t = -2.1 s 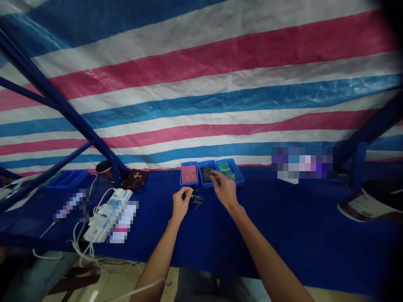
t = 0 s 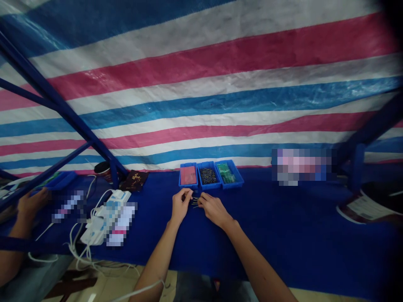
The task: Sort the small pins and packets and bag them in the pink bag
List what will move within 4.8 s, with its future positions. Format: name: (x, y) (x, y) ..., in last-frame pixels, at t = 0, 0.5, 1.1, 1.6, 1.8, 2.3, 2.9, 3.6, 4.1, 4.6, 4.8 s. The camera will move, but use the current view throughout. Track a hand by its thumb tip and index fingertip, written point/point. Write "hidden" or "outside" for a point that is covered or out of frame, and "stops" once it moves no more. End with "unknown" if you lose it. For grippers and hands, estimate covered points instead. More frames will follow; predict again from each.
left hand: (192, 192)/(193, 194) (193, 193)/(197, 195) (198, 197)/(199, 200) stops
right hand: (201, 204)/(199, 207) (202, 193)/(198, 195) (202, 197)/(197, 197) (202, 196)/(199, 200) (202, 196)/(200, 200) (202, 196)/(200, 197) (202, 196)/(200, 198) (203, 194)/(204, 202) (203, 196)/(198, 197) (203, 195)/(201, 199) (202, 195)/(203, 202)

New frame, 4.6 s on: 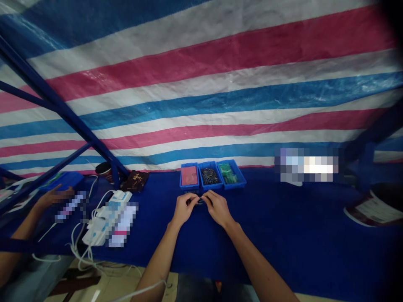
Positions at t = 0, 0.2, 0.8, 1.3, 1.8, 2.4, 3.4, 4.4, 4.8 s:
left hand: (198, 198)/(199, 201) (199, 198)/(200, 202) (198, 197)/(199, 200) (197, 197)/(198, 200) (197, 197)/(198, 201) (198, 196)/(198, 200) (198, 197)/(199, 201) (188, 191)/(189, 193) (192, 194)/(193, 196)
right hand: (204, 196)/(202, 200) (204, 196)/(205, 203) (205, 197)/(202, 199) (204, 196)/(202, 200) (204, 196)/(201, 199) (205, 196)/(202, 199) (205, 196)/(203, 200) (214, 184)/(213, 179) (198, 203)/(197, 205)

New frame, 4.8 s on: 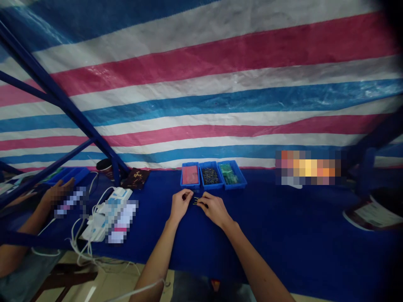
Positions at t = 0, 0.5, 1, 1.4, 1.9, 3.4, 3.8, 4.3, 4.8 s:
left hand: (193, 193)/(193, 195) (193, 193)/(194, 194) (197, 195)/(198, 196) (199, 199)/(200, 200) (200, 199)/(201, 200) (199, 199)/(200, 200) stops
right hand: (199, 202)/(197, 204) (199, 202)/(199, 204) (203, 198)/(201, 200) (204, 199)/(200, 195) (202, 197)/(201, 195) (203, 198)/(199, 199) (204, 198)/(199, 201) (204, 198)/(201, 202) (203, 198)/(199, 197)

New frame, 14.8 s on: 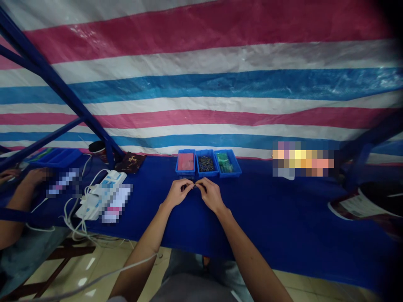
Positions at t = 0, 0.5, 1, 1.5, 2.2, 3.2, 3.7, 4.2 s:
right hand: (199, 184)/(195, 186) (198, 184)/(195, 185) (199, 184)/(196, 186) (198, 184)/(197, 186) (199, 184)/(197, 186) (199, 184)/(197, 185) (200, 183)/(199, 188) (200, 181)/(202, 191)

